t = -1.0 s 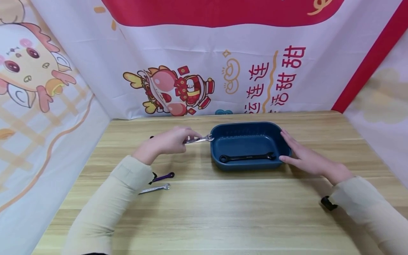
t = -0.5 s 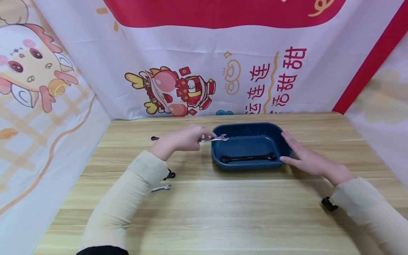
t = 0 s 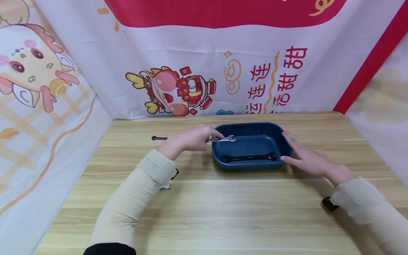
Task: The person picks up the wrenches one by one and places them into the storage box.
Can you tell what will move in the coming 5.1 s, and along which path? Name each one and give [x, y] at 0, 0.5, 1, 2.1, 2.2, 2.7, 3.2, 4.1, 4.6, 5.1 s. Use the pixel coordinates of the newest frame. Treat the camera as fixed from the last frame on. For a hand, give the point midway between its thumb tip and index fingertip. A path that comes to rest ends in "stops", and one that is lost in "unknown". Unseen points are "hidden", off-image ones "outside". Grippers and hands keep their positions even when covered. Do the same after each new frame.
large silver wrench: [214, 140] [220, 139] [226, 139] [238, 139] [239, 139] [245, 140] [248, 143] [248, 149] stops
left hand: [212, 142] [220, 141] [223, 142] [235, 142] [236, 141] [242, 142] [245, 145] [249, 149] stops

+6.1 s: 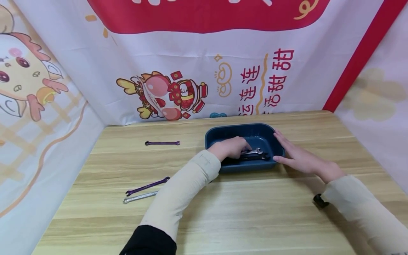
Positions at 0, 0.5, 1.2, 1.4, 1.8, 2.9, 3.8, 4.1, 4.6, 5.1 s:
left hand: [244, 152] [242, 152] [243, 145] [242, 142] [236, 137] [209, 142] [181, 160] [169, 165] [159, 171] [154, 179]

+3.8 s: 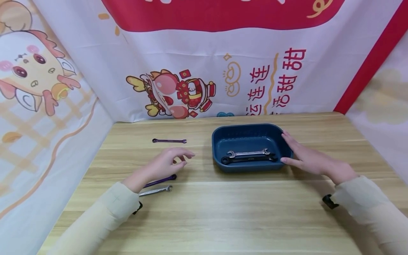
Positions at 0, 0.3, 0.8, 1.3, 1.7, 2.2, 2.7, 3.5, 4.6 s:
larger purple wrench: [155, 183] [155, 183] [155, 183] [155, 183] [156, 182] [155, 182] [156, 179] [157, 177] [158, 175]
left hand: [188, 159] [176, 163] [166, 168] [161, 176] [159, 178] [157, 180] [157, 177] [158, 176] [159, 174]

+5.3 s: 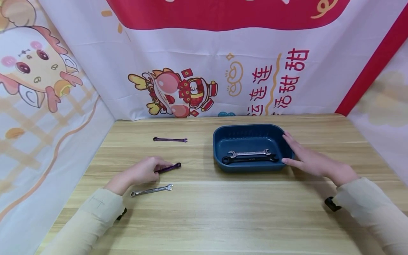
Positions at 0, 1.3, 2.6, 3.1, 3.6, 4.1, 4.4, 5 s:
larger purple wrench: [161, 171] [173, 159] [194, 144] [204, 141] [212, 139] [218, 137] [223, 137] [232, 137]
left hand: [162, 170] [175, 159] [196, 144] [207, 141] [214, 139] [220, 138] [224, 138] [233, 138]

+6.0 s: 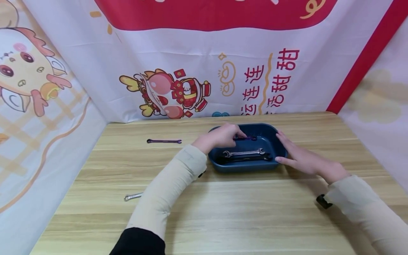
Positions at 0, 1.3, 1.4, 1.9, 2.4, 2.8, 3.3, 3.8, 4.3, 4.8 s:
larger purple wrench: [237, 139] [238, 143] [237, 143] [237, 146] stops

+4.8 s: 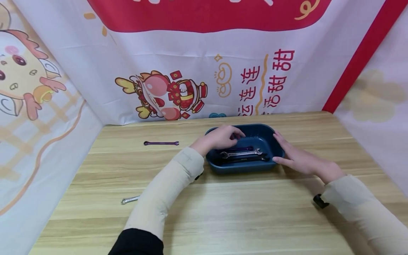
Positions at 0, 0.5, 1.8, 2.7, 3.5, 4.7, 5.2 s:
left hand: [238, 138] [230, 133] [186, 129] [160, 136] [159, 141] [160, 144] [160, 145]

